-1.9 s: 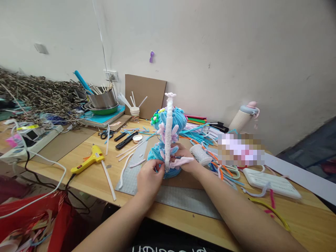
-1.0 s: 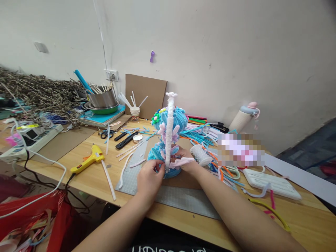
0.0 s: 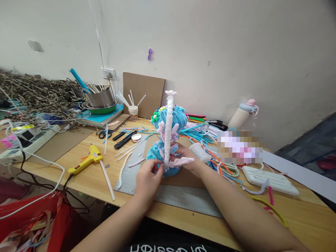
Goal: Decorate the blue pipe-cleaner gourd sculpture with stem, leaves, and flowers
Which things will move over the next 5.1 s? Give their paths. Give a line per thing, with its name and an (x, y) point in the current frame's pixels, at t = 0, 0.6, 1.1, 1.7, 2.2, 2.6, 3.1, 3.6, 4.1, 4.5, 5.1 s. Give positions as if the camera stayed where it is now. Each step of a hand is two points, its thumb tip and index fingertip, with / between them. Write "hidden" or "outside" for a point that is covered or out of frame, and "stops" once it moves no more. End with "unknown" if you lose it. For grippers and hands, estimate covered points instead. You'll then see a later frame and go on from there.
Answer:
left hand: (161, 165)/(162, 165) (164, 164)/(163, 164) (166, 163)/(164, 164) (165, 163)/(164, 164) (165, 163)/(164, 164) (166, 163)/(164, 163) (166, 162)/(165, 163) (167, 172)/(167, 169) (162, 172)/(159, 172) (162, 169)/(162, 169) (162, 169)/(161, 170)

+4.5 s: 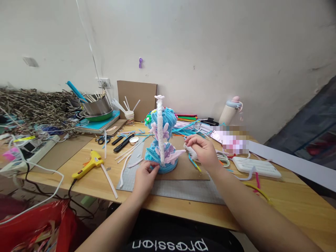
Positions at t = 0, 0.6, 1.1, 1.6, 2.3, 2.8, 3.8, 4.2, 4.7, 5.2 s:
left hand: (159, 166)/(159, 166) (159, 167)/(159, 167) (156, 165)/(157, 166) (150, 155)/(152, 155) (155, 154)/(154, 153) unknown
right hand: (191, 145)/(189, 148) (195, 152)/(190, 154) (196, 151)/(191, 153) (195, 152)/(191, 153) (195, 152)/(190, 154) (192, 152)/(187, 154) (181, 164)/(178, 164) (177, 167)/(175, 166) (171, 169)/(168, 165) (167, 171)/(163, 167)

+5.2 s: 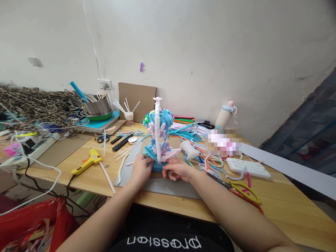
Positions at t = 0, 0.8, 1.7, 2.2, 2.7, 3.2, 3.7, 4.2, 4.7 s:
right hand: (163, 168)/(159, 165) (163, 161)/(166, 169) stops

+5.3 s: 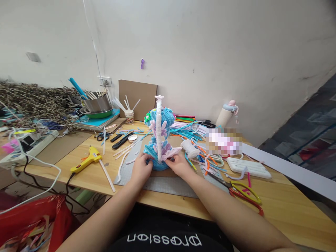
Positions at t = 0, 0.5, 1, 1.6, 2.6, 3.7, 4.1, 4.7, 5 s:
left hand: (150, 161)/(154, 160) (154, 162)/(157, 162) (153, 162)/(157, 161) (153, 162)/(157, 161) (156, 158)/(158, 157) (159, 167)/(157, 161) (164, 167)/(161, 164) (161, 165)/(162, 164) (160, 164)/(162, 161)
right hand: (164, 159)/(164, 160) (164, 160)/(166, 164) (163, 159)/(163, 161) (163, 160)/(163, 162) (165, 159)/(166, 163) (168, 167)/(166, 168) (167, 165)/(169, 164) (170, 163)/(169, 164) (167, 167)/(161, 164)

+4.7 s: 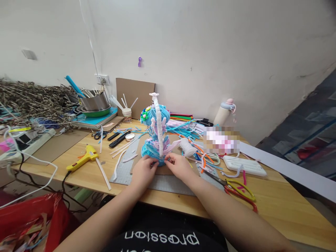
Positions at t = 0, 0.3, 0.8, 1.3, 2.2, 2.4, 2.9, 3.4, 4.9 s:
yellow hot glue gun: (88, 155) (88, 155) (88, 155) (88, 155) (88, 153) (104, 154) (134, 170) hidden (138, 168)
left hand: (157, 163)/(158, 162) (156, 162)/(158, 160) (154, 163)/(157, 160) (149, 161)/(151, 157) (87, 160)/(85, 156) (109, 162)/(108, 165) (141, 171)/(141, 177) unknown
right hand: (166, 161)/(165, 162) (162, 165)/(157, 162) stops

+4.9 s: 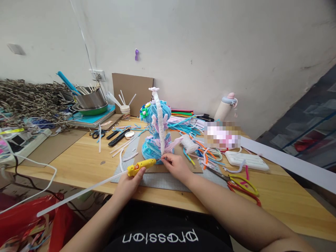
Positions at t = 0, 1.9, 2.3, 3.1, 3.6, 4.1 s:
yellow hot glue gun: (139, 167) hidden (96, 152) (92, 156) stops
right hand: (162, 160)/(161, 161) (162, 160)/(160, 161) (163, 159)/(162, 160) (161, 161)/(160, 161) (162, 162)/(159, 160) (183, 152)/(183, 157)

